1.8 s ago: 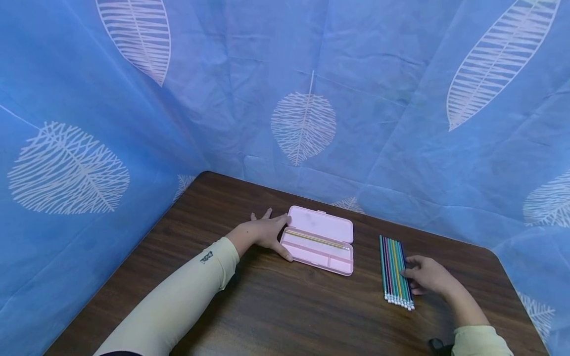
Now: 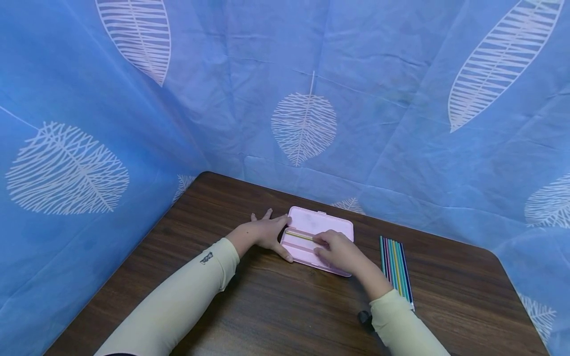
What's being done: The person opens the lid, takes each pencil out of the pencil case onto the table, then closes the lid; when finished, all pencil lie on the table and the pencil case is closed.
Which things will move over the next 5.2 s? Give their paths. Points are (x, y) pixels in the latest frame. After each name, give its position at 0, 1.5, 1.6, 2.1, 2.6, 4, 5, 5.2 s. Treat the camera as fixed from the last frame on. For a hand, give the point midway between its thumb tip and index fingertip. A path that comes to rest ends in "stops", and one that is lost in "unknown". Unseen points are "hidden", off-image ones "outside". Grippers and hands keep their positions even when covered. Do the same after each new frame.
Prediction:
yellow pencil: (313, 238) (310, 250) (310, 250) (313, 249) (317, 249) (378, 261) (419, 279) (418, 278)
right hand: (321, 245) (319, 252) (319, 252) (320, 252) (323, 251) (378, 256) (417, 272) (416, 271)

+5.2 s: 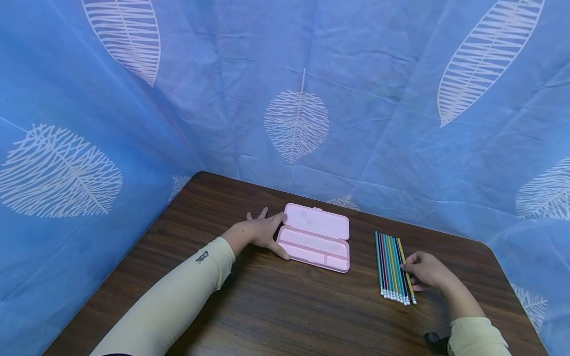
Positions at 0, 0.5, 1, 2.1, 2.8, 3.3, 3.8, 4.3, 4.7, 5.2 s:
right hand: (410, 265) (402, 257) (366, 231) (355, 215) (358, 214) (363, 210) (350, 220) (342, 247) (339, 251) (335, 250)

